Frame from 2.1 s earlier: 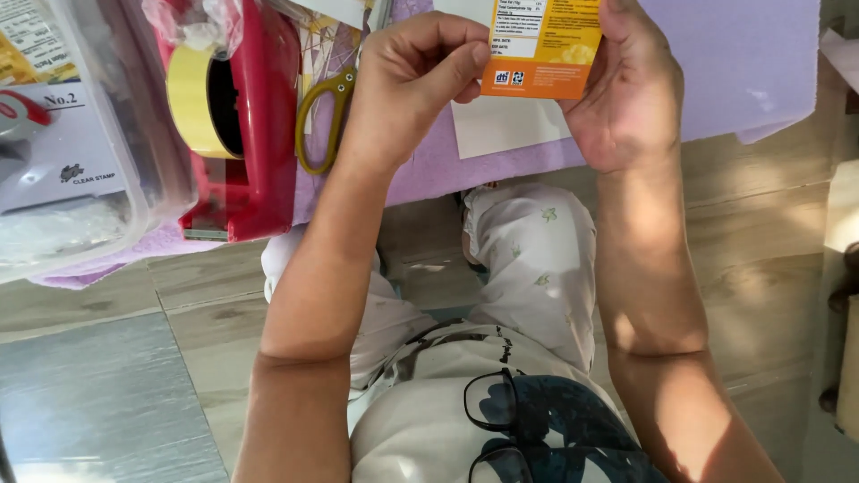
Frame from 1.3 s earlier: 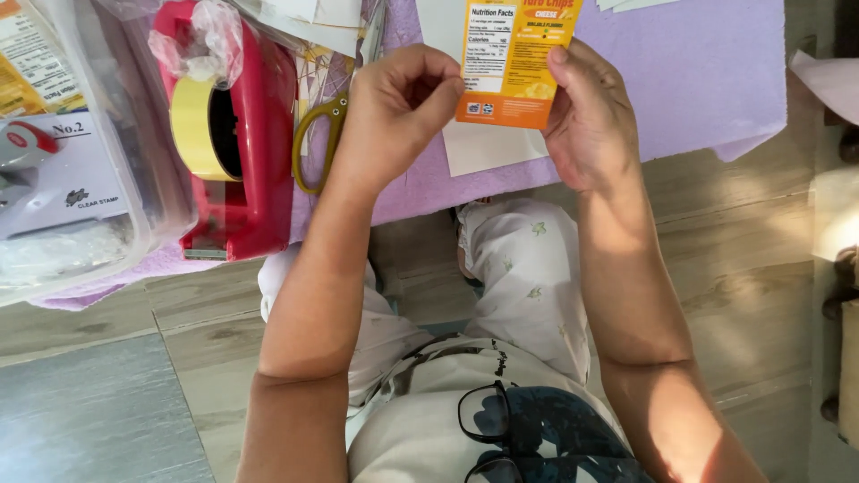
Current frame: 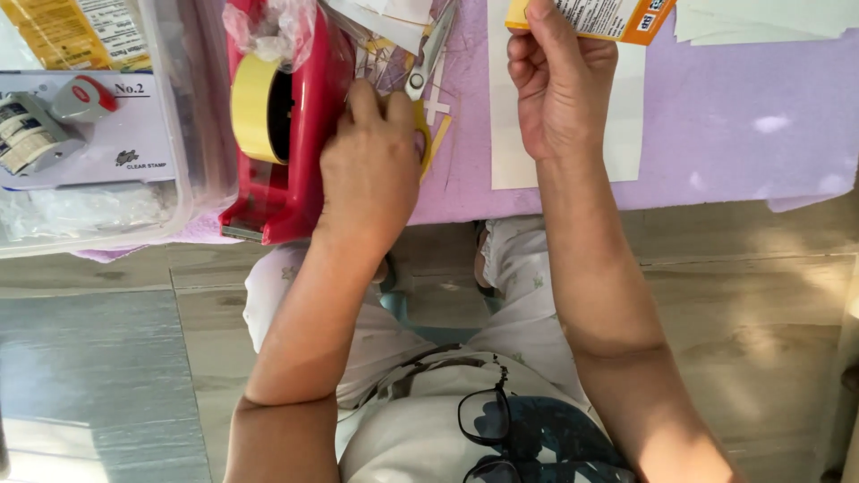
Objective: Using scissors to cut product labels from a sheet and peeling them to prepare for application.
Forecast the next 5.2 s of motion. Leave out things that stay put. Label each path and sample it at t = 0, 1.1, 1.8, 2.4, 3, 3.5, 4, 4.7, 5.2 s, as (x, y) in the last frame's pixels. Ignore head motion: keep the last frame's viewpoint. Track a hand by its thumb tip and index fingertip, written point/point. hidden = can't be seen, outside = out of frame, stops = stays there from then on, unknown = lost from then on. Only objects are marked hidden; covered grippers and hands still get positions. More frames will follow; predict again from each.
orange and yellow product label: (593, 8) (592, 4) (587, 4) (582, 5) (581, 5) (581, 4) (580, 4) (559, 12) (559, 13)
yellow-handled scissors: (413, 97) (458, 115) (454, 112) (454, 110) (455, 109) (457, 109) (458, 111) (447, 102) (450, 103)
left hand: (400, 128)/(392, 120) (475, 137)/(447, 48) (471, 130)/(445, 47) (471, 128)/(442, 46) (472, 127)/(444, 48) (471, 128)/(446, 50) (473, 128)/(450, 54) (468, 119)/(436, 41) (469, 117)/(440, 43)
right hand: (535, 3)/(527, 22) (529, 2)/(513, 3) (513, 10)/outside (511, 11)/outside (508, 11)/(498, 2) (509, 11)/outside (509, 8)/(499, 0) (479, 28)/(483, 15) (481, 26)/(485, 26)

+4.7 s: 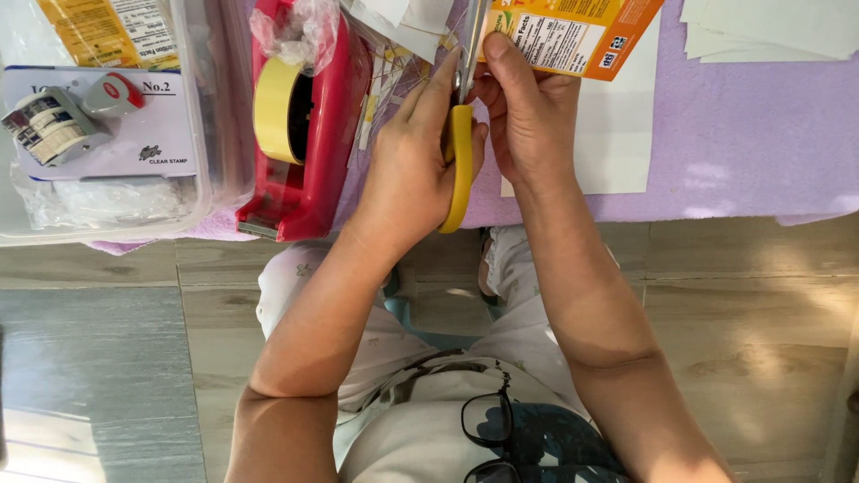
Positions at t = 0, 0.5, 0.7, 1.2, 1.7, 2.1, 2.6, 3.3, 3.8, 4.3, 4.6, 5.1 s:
orange and yellow product label: (572, 27) (572, 28) (575, 28) (560, 29) (560, 29) (531, 30) (538, 35) (582, 16) (574, 17) (571, 16) (571, 10) (577, 0)
yellow-handled scissors: (460, 110) (462, 111) (463, 110) (456, 103) (458, 101) (408, 58) (450, 66) (479, 116) stops
left hand: (479, 127)/(452, 51) (480, 125)/(455, 53) (483, 126)/(455, 53) (475, 118)/(443, 38) (481, 118)/(451, 43) (450, 80)/(436, 56) (487, 89)/(475, 38) (491, 137)/(471, 51) (489, 133)/(467, 48) (485, 133)/(468, 50) stops
right hand: (493, 40)/(497, 28) (496, 38)/(499, 38) (496, 39)/(500, 42) (479, 50)/(487, 37) (484, 48)/(490, 42) (506, 82)/(500, 69) (519, 60)/(531, 56) (577, 1)/outside (562, 7)/outside stops

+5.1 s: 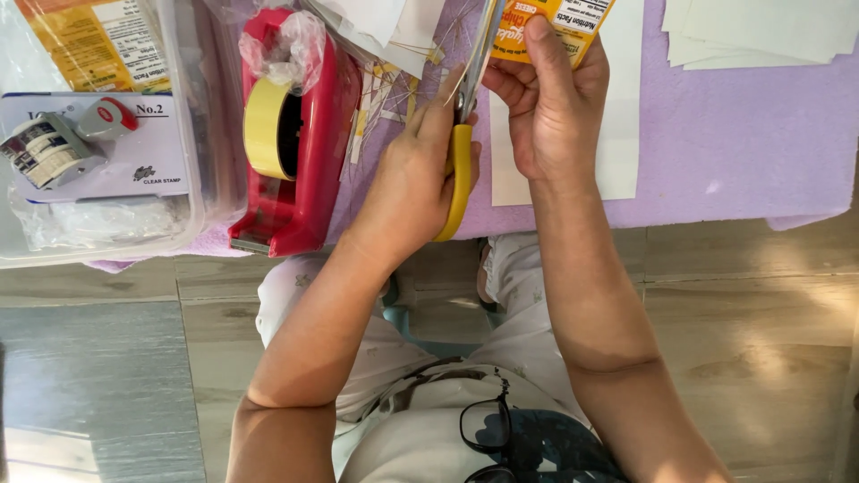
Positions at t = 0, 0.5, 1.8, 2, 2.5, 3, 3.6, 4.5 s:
orange and yellow product label: (557, 16) (548, 13) (551, 34) (551, 33) (542, 32) (529, 35) (526, 36) (521, 38)
left hand: (470, 142)/(455, 68) (472, 143)/(448, 68) (461, 154)/(454, 71) (465, 148)/(454, 71) (477, 144)/(450, 67) (466, 137)/(441, 63) (473, 139)/(444, 60) (467, 135)/(443, 50)
right hand: (538, 25)/(530, 12) (527, 25)/(523, 14) (526, 14)/outside (527, 15)/outside (512, 22)/outside (496, 29)/(528, 5) (491, 33)/(524, 7) (486, 38)/(518, 10)

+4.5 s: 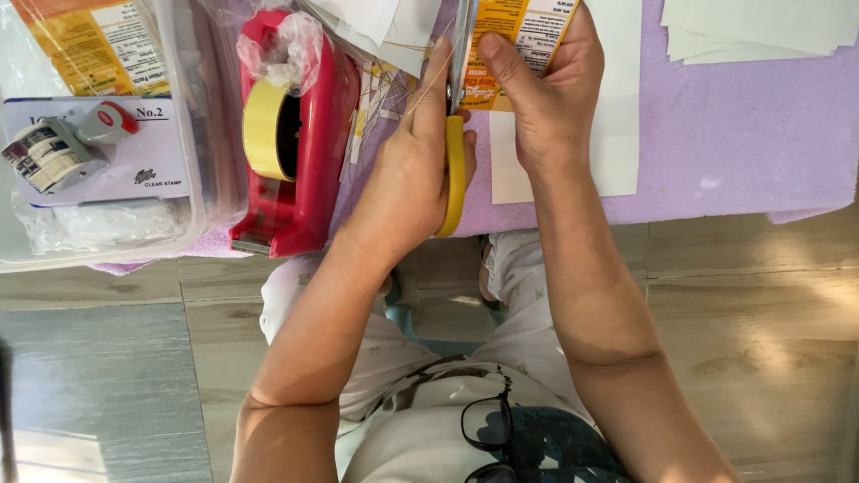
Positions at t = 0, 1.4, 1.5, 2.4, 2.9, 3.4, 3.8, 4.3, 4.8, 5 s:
orange and yellow product label: (518, 35) (515, 40) (516, 40) (522, 41) (578, 34) (598, 23) (590, 25) stops
yellow-handled scissors: (455, 118) (453, 115) (454, 115) (405, 67) (446, 88) (485, 132) (479, 130) stops
left hand: (466, 133)/(441, 48) (466, 130)/(433, 40) (468, 130)/(437, 41) (446, 79)/(383, 5) (472, 113)/(434, 17) (496, 159)/(469, 58) (489, 151)/(462, 55) (488, 151)/(460, 51) (486, 146)/(458, 51) (484, 144)/(458, 53)
right hand: (483, 35)/(515, 7) (478, 44)/(508, 22) (477, 45)/(508, 22) (564, 82)/(541, 29) (513, 57)/(523, 52) (548, 15)/(543, 7) (534, 21)/(532, 4) (534, 22)/(526, 8) (529, 24)/(521, 10) (529, 22)/(526, 4)

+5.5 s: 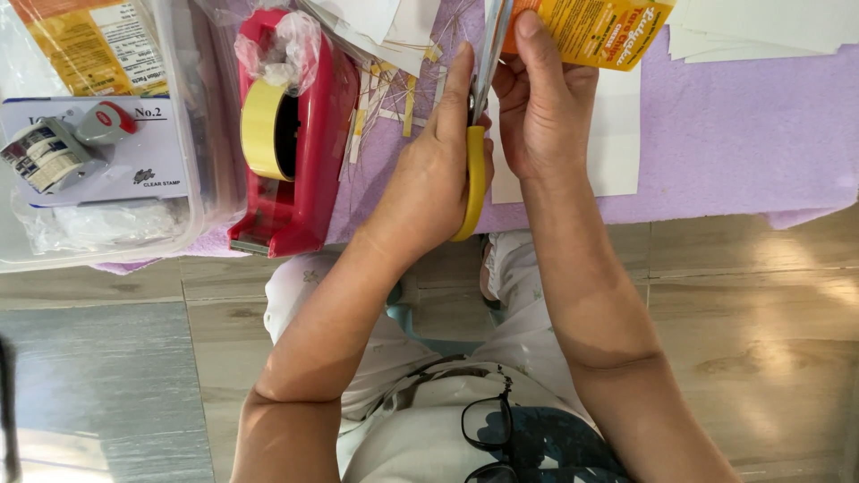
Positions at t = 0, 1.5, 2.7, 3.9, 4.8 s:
orange and yellow product label: (587, 21) (556, 26) (589, 80) (603, 88) (595, 89)
yellow-handled scissors: (475, 126) (458, 116) (391, 115) stops
left hand: (485, 138)/(459, 52) (475, 130)/(440, 41) (555, 15)/(539, 49) (561, 57)/(565, 64) (559, 57)/(564, 69)
right hand: (527, 19)/outside (484, 42)/(485, 24) (571, 81)/(567, 52) (569, 57)/(576, 58) (567, 59)/(573, 61)

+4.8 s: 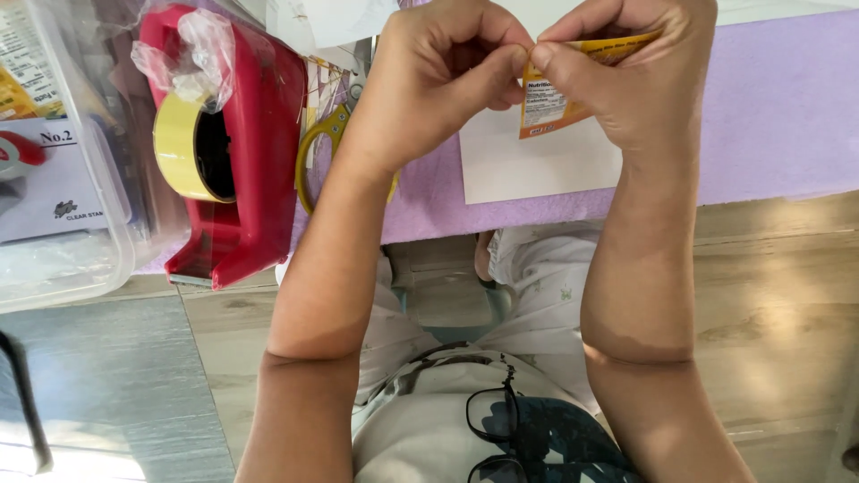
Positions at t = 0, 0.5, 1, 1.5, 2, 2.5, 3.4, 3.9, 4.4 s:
orange and yellow product label: (566, 83) (569, 91) (568, 88) (570, 90) (569, 85) (567, 93) (566, 101) (561, 101) (543, 71)
left hand: (519, 51)/(526, 65) (526, 54)/(532, 68) (523, 54)/(528, 69) (526, 56)/(526, 74) (509, 56)/(518, 65) (517, 55)/(519, 80) (529, 71)/(527, 86) (518, 69)/(517, 86) (511, 51)/(510, 59)
right hand: (536, 44)/(542, 47) (537, 50)/(547, 52) (538, 44)/(544, 49) (539, 49)/(547, 54) (536, 45)/(542, 50) (535, 56)/(545, 57) (536, 72)/(551, 68) (529, 72)/(545, 67) (545, 20)/(604, 3)

